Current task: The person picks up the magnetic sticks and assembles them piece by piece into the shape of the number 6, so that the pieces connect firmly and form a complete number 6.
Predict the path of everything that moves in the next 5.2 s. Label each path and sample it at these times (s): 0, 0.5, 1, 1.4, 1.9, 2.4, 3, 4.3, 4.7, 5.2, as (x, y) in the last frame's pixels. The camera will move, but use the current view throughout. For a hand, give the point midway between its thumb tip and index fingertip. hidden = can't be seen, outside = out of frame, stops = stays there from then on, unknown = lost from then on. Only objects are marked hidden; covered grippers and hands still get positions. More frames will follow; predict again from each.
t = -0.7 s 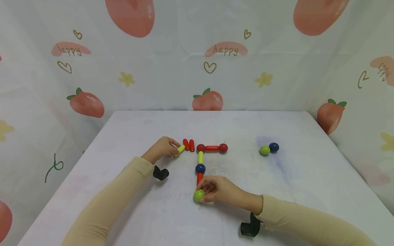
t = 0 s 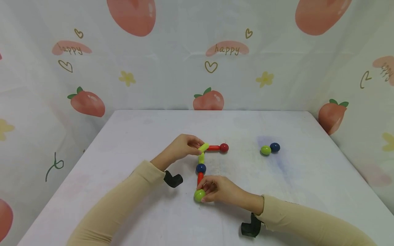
yellow-green magnetic stick: (203, 148) (219, 164) (221, 168) stops
left hand: (201, 150) (217, 165) (220, 170) (221, 170) (221, 170) (221, 153) (206, 144) (199, 168) stops
right hand: (198, 198) (199, 198) (199, 198) (199, 198) (199, 198) (198, 198) (198, 198) (199, 196) (210, 174) (215, 168)

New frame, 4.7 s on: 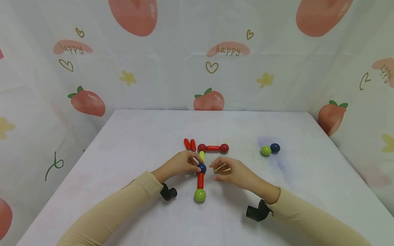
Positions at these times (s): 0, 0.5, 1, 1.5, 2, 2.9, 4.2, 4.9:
yellow-green magnetic stick: (222, 169) (222, 169) (222, 168) (220, 167) (214, 168) stops
right hand: (210, 175) (215, 168) (217, 170) (215, 169) (210, 170) (209, 171) (215, 170) (215, 171)

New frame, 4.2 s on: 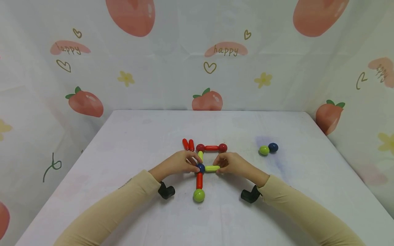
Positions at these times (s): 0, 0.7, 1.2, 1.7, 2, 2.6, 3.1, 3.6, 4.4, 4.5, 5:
red magnetic stick: (185, 144) (185, 144) (185, 144) (184, 143) (192, 147) (216, 189) (224, 195) stops
left hand: (198, 167) (183, 142) (183, 145) (182, 140) (189, 145) (212, 187) (219, 195) (219, 197) (211, 168) (207, 163) (200, 169)

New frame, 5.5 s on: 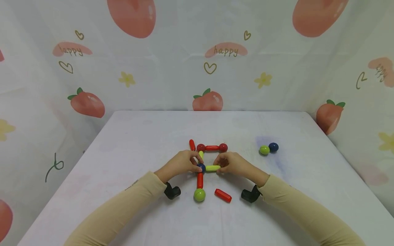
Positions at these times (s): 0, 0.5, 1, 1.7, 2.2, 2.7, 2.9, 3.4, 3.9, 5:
red magnetic stick: (223, 195) (223, 195) (223, 195) (221, 194) (214, 193) stops
right hand: (214, 170) (217, 167) (218, 192) (215, 197) (209, 195) (208, 197) (208, 197) (209, 198) (210, 193) (261, 142)

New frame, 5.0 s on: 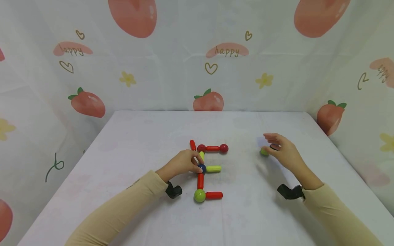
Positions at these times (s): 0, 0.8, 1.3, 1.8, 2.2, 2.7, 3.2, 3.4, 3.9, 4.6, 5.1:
green magnetic ball: (265, 151) (263, 152) (260, 154) (258, 153) (252, 153) (246, 155) (239, 158) (237, 160) (233, 164) (228, 167) (227, 167)
right hand: (262, 142) (259, 151) (256, 155) (253, 154) (247, 154) (240, 156) (235, 159) (233, 161) (229, 165) (225, 168) (224, 169)

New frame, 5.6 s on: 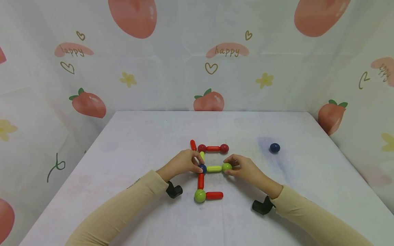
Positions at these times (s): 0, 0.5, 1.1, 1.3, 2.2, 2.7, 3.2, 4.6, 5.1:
right hand: (223, 170) (223, 170) (223, 171) (223, 171) (221, 163) (214, 144) (200, 131) (190, 145) (191, 145)

